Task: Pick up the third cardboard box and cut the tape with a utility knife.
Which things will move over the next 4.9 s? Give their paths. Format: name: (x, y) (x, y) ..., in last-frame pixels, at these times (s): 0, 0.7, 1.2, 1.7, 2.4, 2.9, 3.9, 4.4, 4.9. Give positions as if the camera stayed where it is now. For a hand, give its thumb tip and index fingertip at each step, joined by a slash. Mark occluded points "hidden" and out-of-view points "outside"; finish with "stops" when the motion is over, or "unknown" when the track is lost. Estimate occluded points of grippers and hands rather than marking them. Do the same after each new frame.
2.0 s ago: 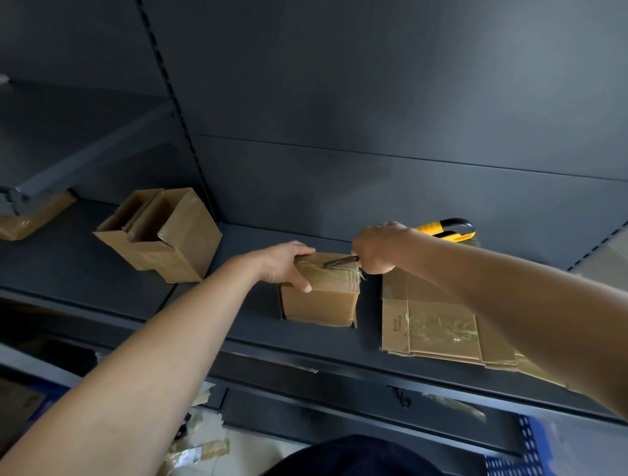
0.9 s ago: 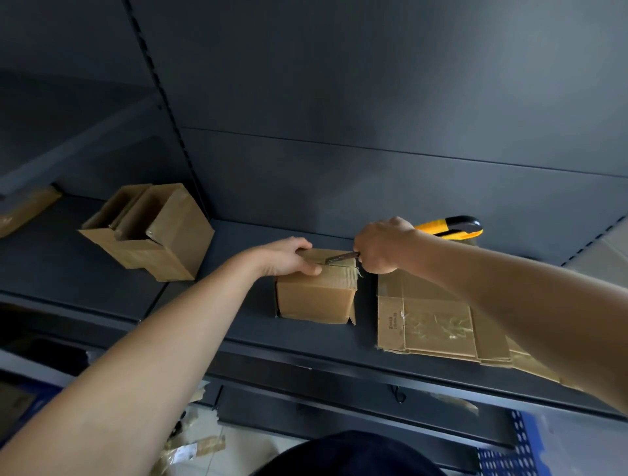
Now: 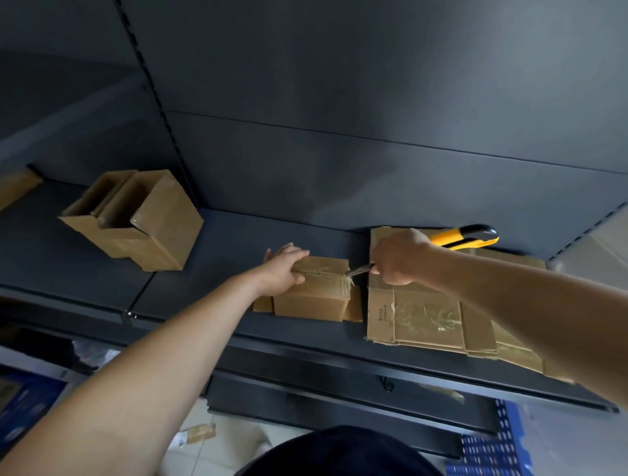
yellow and black utility knife: (435, 241) (395, 269) (355, 282) (313, 243) (355, 224) (402, 234) (345, 273) (363, 277) (369, 272)
small taped cardboard box: (311, 289) (303, 275) (291, 275) (296, 267) (292, 275) (295, 272) stops
left hand: (304, 278)/(308, 250) (268, 264)/(307, 237) (286, 237)/(272, 231) (291, 285)/(292, 230) (274, 290)/(286, 238) (274, 291)/(290, 242) (284, 277)/(284, 254) (300, 268)/(285, 265) (284, 271)/(285, 270)
right hand: (376, 264)/(379, 265) (349, 233)/(362, 246) (322, 248)/(322, 270) (319, 240)/(328, 252) (307, 247)/(306, 249) (350, 252)/(343, 254) (309, 250)/(315, 248) (326, 226)/(330, 245) (333, 264)/(349, 276)

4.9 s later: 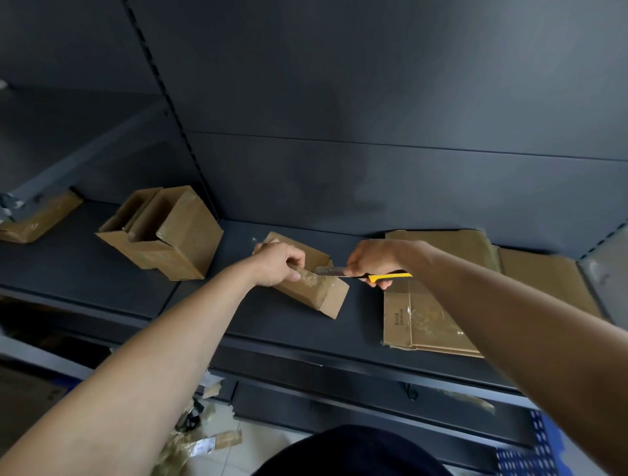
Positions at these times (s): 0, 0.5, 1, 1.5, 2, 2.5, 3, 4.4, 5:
yellow and black utility knife: (381, 276) (378, 276) (389, 279) (386, 283) (389, 287) (377, 305) (344, 296) stops
small taped cardboard box: (305, 276) (291, 266) (299, 265) (291, 275) (291, 278) (287, 277) (281, 278) (357, 245) (460, 281)
left hand: (298, 276)/(299, 275) (293, 257)/(291, 261) (299, 259)/(302, 234) (295, 258)/(299, 236) (285, 255)/(294, 252) (281, 259)/(272, 228) (271, 265)/(219, 234) (298, 208)/(308, 219) (431, 275)/(424, 258)
right hand: (345, 269)/(361, 280) (342, 266)/(356, 282) (346, 261)/(355, 273) (344, 275)/(357, 286) (347, 257)/(357, 260) (348, 272)/(355, 280) (324, 209)/(331, 235) (385, 234)/(388, 241) (496, 281)/(498, 288)

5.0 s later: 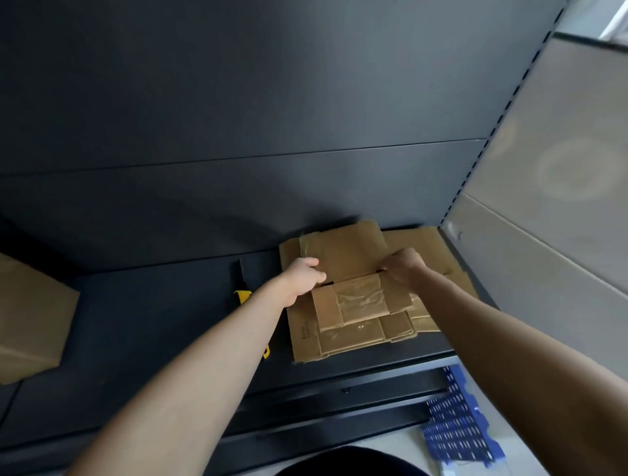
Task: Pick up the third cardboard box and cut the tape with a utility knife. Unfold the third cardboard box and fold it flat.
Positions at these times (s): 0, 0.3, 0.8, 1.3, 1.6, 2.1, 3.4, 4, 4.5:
yellow and black utility knife: (245, 301) (245, 301) (245, 301) (245, 301) (245, 301) (245, 301) (217, 270) (164, 234) (139, 221)
small taped cardboard box: (353, 274) (355, 272) (290, 306) stops
small taped cardboard box: (29, 319) (29, 319) (29, 319) (35, 304) (124, 275) (199, 297) (181, 307) stops
left hand: (325, 278)/(317, 261) (299, 252)/(296, 239) (41, 296)/(40, 277) outside (3, 305)/(19, 283) (129, 285)/(123, 281) (144, 339)/(108, 268) (142, 333)/(97, 268) (141, 331)/(100, 270)
right hand: (381, 266)/(385, 271) (366, 226)/(366, 222) (150, 266)/(159, 245) (86, 289)/(108, 266) (117, 244)/(154, 248) (157, 257)/(203, 263) (212, 250)/(214, 249) (150, 263)/(160, 272) (153, 256)/(152, 264)

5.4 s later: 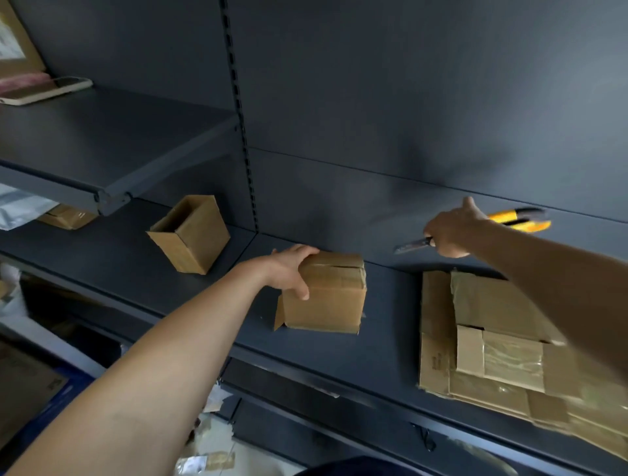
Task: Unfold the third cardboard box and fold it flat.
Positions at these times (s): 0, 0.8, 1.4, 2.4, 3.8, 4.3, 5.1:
yellow and black utility knife: (489, 223) (400, 276) (402, 232) (407, 289) (368, 270) (412, 297) (389, 341)
small taped cardboard box: (324, 293) (310, 303) (313, 299) (309, 284) (307, 278) (305, 278) (307, 283)
left hand: (305, 297)/(318, 250) (341, 296)/(318, 237) (331, 306)/(316, 251) (326, 289)/(325, 269) (321, 260)/(328, 246) (315, 254)/(323, 241) (319, 261)/(316, 256)
right hand: (438, 236)/(432, 240) (363, 248)/(362, 253) (357, 254)/(345, 259) (371, 273)/(375, 284) (366, 272)/(377, 283) (362, 277)/(377, 287) (369, 307)/(376, 308)

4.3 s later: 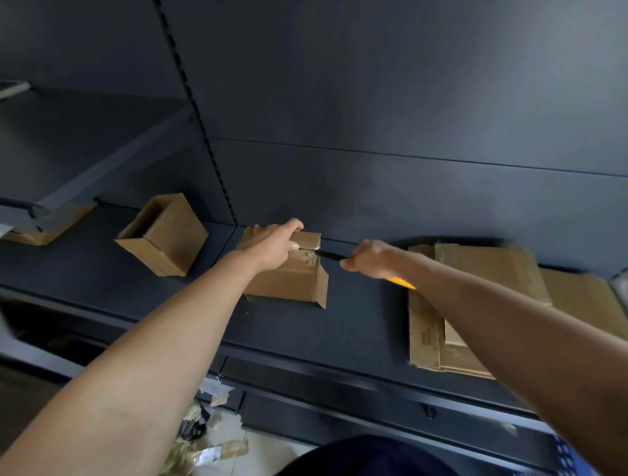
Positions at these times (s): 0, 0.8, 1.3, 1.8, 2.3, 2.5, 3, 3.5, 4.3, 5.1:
yellow and black utility knife: (391, 278) (377, 321) (371, 320) (371, 320) (371, 320) (371, 320) (371, 320) (371, 320) (385, 321) (387, 289)
small taped cardboard box: (285, 268) (287, 273) (283, 271) (282, 274) (281, 273) (284, 273) (290, 270) (297, 270) (321, 272) (290, 284)
left hand: (292, 243)/(300, 228) (297, 250)/(294, 244) (279, 246)/(242, 232) (255, 240)/(245, 236) (255, 244)/(249, 242) (252, 242)/(250, 248) (255, 246)/(246, 258) (269, 261)/(277, 247) (286, 262)/(323, 250) (304, 255)/(298, 256)
right hand: (343, 261)/(360, 269) (356, 289)/(364, 289) (291, 255)/(293, 232) (291, 232)/(300, 245) (291, 235)/(291, 239) (294, 238)/(292, 232) (307, 232)/(297, 223) (315, 224)/(302, 217) (372, 295)/(385, 286) (353, 262)/(361, 282)

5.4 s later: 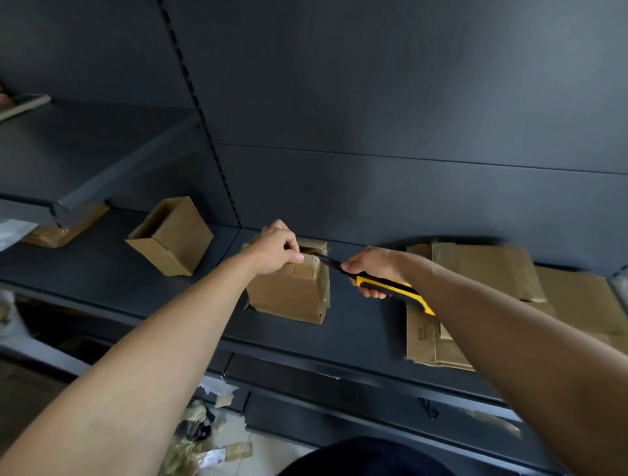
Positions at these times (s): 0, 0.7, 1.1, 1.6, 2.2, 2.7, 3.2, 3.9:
yellow and black utility knife: (377, 284) (366, 314) stops
small taped cardboard box: (289, 282) (285, 274) (286, 275) (289, 243) (279, 249) (350, 250) (491, 280) (490, 284)
left hand: (302, 254)/(296, 256) (268, 232)/(242, 224) (266, 251)/(265, 247) (280, 247)/(259, 231) (232, 221)/(246, 216) (288, 203)/(302, 213) (445, 268)/(427, 248) (344, 236)/(344, 226)
right hand: (344, 264)/(357, 282) (355, 282)/(362, 286) (285, 246)/(303, 249) (310, 249)/(306, 240) (287, 224)/(289, 231) (373, 234)/(387, 240) (520, 260)/(532, 271) (388, 220)/(393, 205)

